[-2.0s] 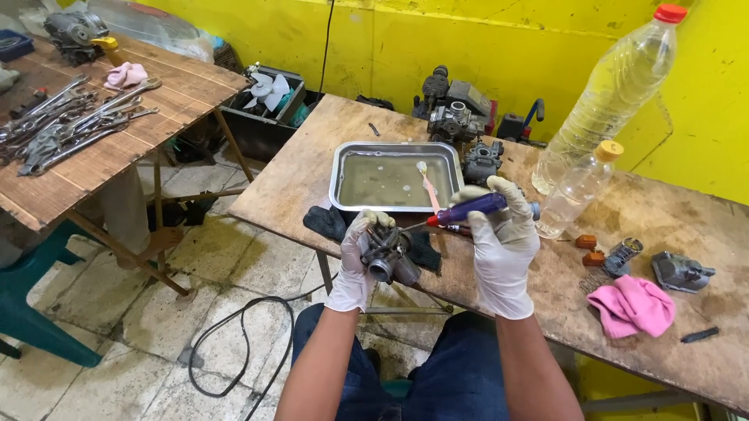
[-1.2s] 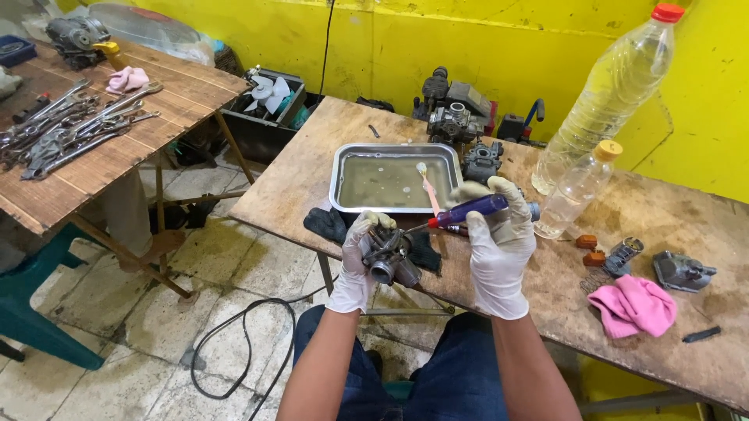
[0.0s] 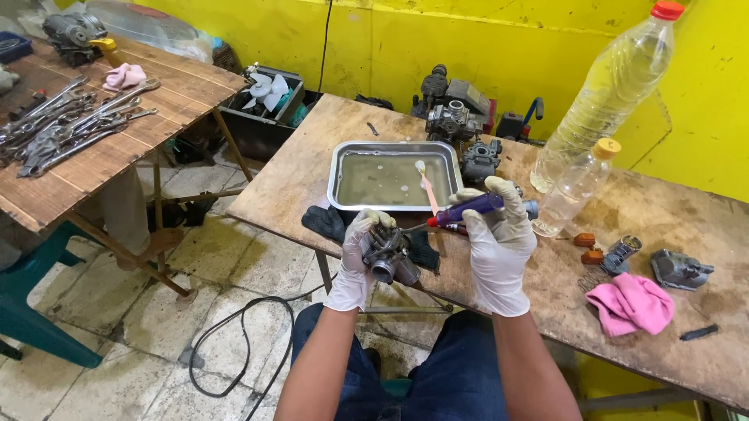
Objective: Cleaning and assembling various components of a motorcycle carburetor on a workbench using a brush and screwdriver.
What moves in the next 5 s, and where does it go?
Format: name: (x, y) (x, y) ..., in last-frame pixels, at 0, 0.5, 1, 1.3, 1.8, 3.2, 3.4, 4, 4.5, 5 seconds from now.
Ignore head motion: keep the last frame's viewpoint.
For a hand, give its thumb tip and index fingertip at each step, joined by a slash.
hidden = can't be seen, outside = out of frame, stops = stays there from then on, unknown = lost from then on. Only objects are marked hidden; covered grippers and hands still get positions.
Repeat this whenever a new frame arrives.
grey metal carburetor body: (387, 254) (388, 254) (387, 256) (390, 254) (392, 251) (432, 254) stops
purple-handled screwdriver: (458, 213) (461, 211) (457, 212) (459, 211) (457, 190) (460, 177) (460, 177) (457, 180) (456, 180) (446, 187)
left hand: (371, 214)/(381, 211) (372, 214)/(383, 211) (372, 212)/(383, 209) (374, 213)/(385, 210) (377, 214)/(388, 211) (439, 247)/(447, 226) (441, 247)/(449, 225) (445, 252)/(453, 227) stops
right hand: (465, 210)/(492, 181) (465, 206)/(497, 180) (460, 209)/(492, 182) (467, 205)/(497, 183) (464, 178)/(513, 140) (466, 166)/(489, 108) (467, 166)/(490, 109) (459, 172)/(476, 115) (463, 167)/(478, 112) (450, 156)/(442, 138)

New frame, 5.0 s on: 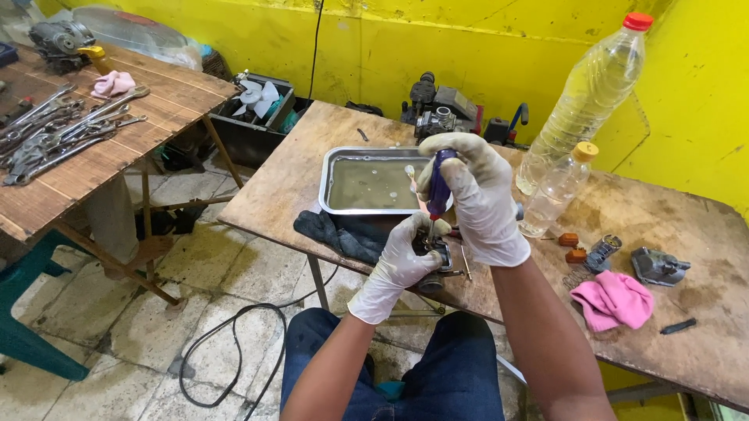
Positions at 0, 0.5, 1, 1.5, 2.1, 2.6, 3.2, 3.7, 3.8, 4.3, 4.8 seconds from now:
purple-handled screwdriver: (439, 189) (453, 168) (469, 166) (499, 172) (493, 286) (499, 278) (497, 263) stops
orange carburetor float: (572, 248) (572, 248) (572, 248) (572, 248) (572, 248) (572, 248) (572, 248) (573, 247) (573, 247) (508, 250) (461, 216)
left hand: (441, 254)/(449, 232) (442, 252)/(445, 236) (442, 246)/(441, 232) (440, 244)/(438, 232) (438, 244)/(437, 231) (438, 246)/(436, 232) (432, 248)/(436, 226) (444, 241)/(442, 215) (443, 238)/(441, 214) (433, 224)/(441, 218) (402, 213)/(443, 212)
right hand: (442, 160)/(435, 143) (413, 144)/(429, 169) (439, 137)/(448, 151) (456, 142)/(464, 168) (482, 286)/(474, 272) (496, 297)/(478, 265) (562, 258)/(555, 249) (574, 247)/(564, 241) (580, 247)/(572, 233) (531, 248)/(538, 231) (480, 215)/(482, 204)

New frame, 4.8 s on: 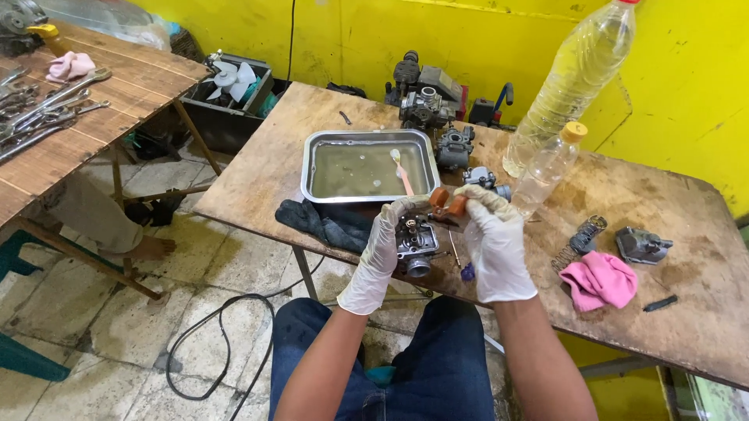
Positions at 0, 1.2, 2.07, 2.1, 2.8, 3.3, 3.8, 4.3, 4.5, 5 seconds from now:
grey metal carburetor body: (415, 243) (419, 242) (410, 239) (411, 239) (414, 237) (417, 231) (423, 228) (425, 222) stops
orange carburetor float: (448, 202) (416, 201) (400, 188) (401, 188) (429, 193) (450, 195) (445, 184) (453, 186) stops
left hand: (387, 200)/(429, 197) (431, 215)/(425, 204) (414, 210)/(412, 198) (414, 210)/(413, 198) (397, 199)/(393, 176) (381, 178)/(383, 156) (340, 148)/(347, 135) (358, 155)/(362, 141) (360, 159)/(361, 152) (355, 156)/(354, 156)
right hand: (467, 199)/(469, 188) (420, 208)/(425, 196) (393, 243)/(388, 200) (394, 243)/(389, 201) (391, 254)/(417, 200) (404, 244)/(439, 196) (409, 234)/(428, 189) (418, 229)/(435, 189) stops

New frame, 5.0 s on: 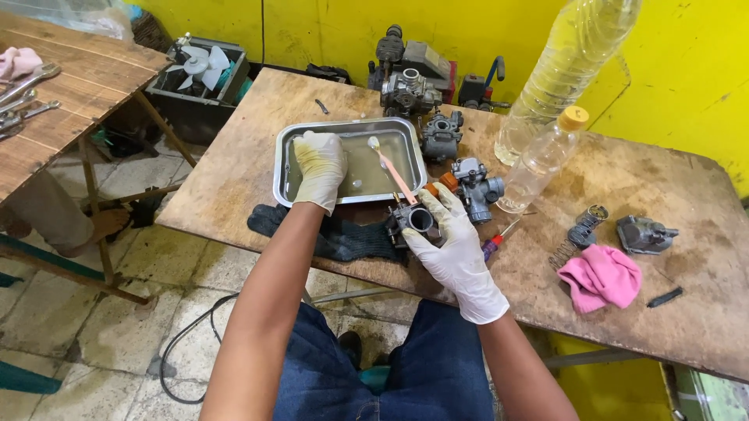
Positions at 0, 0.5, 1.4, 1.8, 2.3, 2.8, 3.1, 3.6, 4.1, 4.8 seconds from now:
orange carburetor float: (440, 186) (438, 186) (439, 187) (438, 188) (439, 188) (447, 184) (448, 220) (447, 239) stops
pink cloth with black logo: (600, 277) (600, 277) (600, 277) (600, 277) (600, 277) (600, 277) (600, 277) (602, 270) (633, 274) (582, 271)
tiny metal needle valve: hidden hidden hidden hidden hidden hidden hidden (346, 144) (343, 134) (361, 128)
left hand: (334, 151)/(333, 150) (332, 145)/(335, 145) (326, 159)/(336, 151) (339, 162)/(342, 153) (350, 165)/(351, 157) (348, 160)/(345, 156) (346, 158)/(344, 154) (343, 147)/(345, 143) (343, 134)/(342, 128) (361, 126)/(360, 117)
right hand: (403, 233)/(421, 191) (403, 233)/(421, 191) (406, 232)/(424, 192) (407, 233)/(424, 192) (408, 233)/(425, 193) (416, 230)/(433, 191) (442, 247)/(436, 226) (558, 279)/(581, 249) (648, 285)/(651, 277) (632, 270)/(623, 246)

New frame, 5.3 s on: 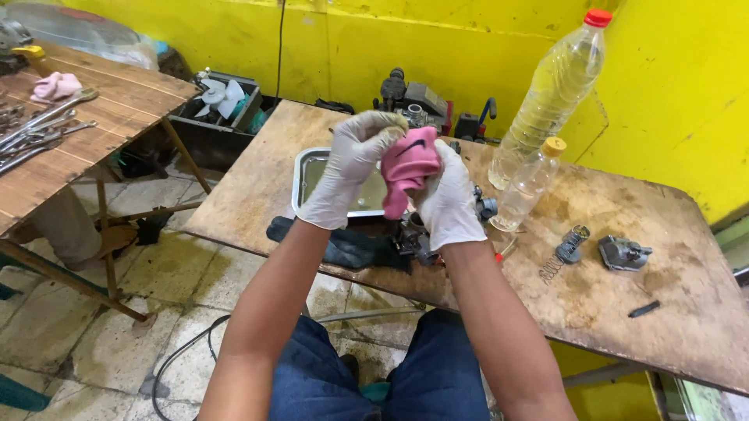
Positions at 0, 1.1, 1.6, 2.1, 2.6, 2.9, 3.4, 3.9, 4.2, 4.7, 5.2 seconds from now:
pink cloth with black logo: (408, 170) (403, 185) (403, 187) (407, 186) (410, 186) (414, 191) (414, 183) (553, 248) (545, 263) (565, 279) (565, 279)
tiny metal needle valve: (404, 129) (413, 142) hidden hidden hidden hidden hidden (389, 152) (409, 163) (432, 201) (450, 231)
left hand: (407, 125)/(403, 112) (407, 151)/(412, 143) (407, 157)/(408, 144) (404, 165)/(387, 113) (417, 184)/(418, 142) (418, 171)/(421, 154) (396, 150)/(397, 145) (382, 153)/(385, 148) (404, 164)/(406, 159) (434, 194)/(432, 192) (421, 182)/(428, 184)
right hand: (441, 136)/(425, 144) (405, 146)/(407, 151) (421, 156)/(421, 160) (428, 153)/(426, 155) (435, 146)/(431, 148) (440, 148)/(436, 149) (453, 148)/(447, 148) (561, 239)/(566, 239) (539, 253)/(555, 241) (428, 206)/(434, 192) (450, 231)/(451, 225)

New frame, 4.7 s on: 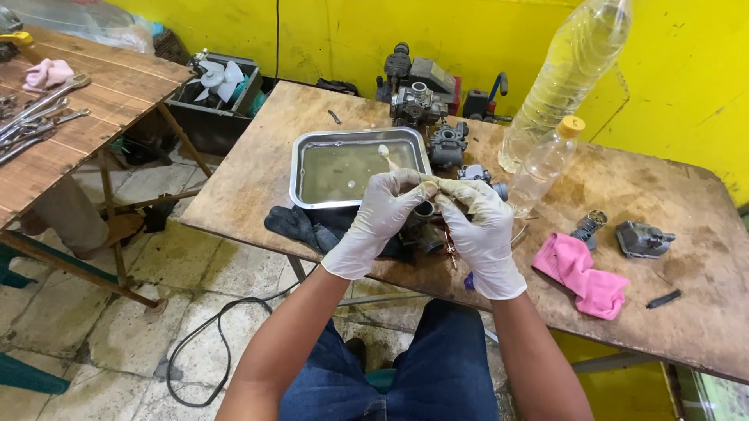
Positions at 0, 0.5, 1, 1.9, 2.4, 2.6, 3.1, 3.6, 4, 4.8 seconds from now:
grey metal carburetor body: (421, 228) (421, 228) (421, 228) (421, 228) (413, 216) (415, 220) (430, 226) (427, 223) (425, 230) (451, 203)
orange carburetor float: (449, 244) (449, 244) (457, 239) (458, 226) (463, 190) (456, 195) (456, 204) (456, 204) (454, 204) (465, 152)
tiny metal needle valve: (435, 191) (455, 221) hidden hidden hidden hidden hidden hidden hidden hidden
left hand: (437, 182)/(435, 180) (422, 171)/(430, 172) (410, 171)/(425, 179) (393, 179)/(403, 176) (431, 238)/(406, 183) (433, 254)/(415, 199) (441, 270)/(433, 206) (444, 258)/(417, 172) (433, 257)/(428, 217) (436, 241)/(441, 204)
right hand: (430, 196)/(437, 181) (455, 222)/(456, 216) (444, 246)/(441, 236) (467, 232)/(462, 223) (485, 194)/(482, 192) (480, 199)/(478, 199) (487, 212)/(481, 213) (488, 211)/(481, 210) (490, 211)/(483, 210) (502, 158)/(494, 159)

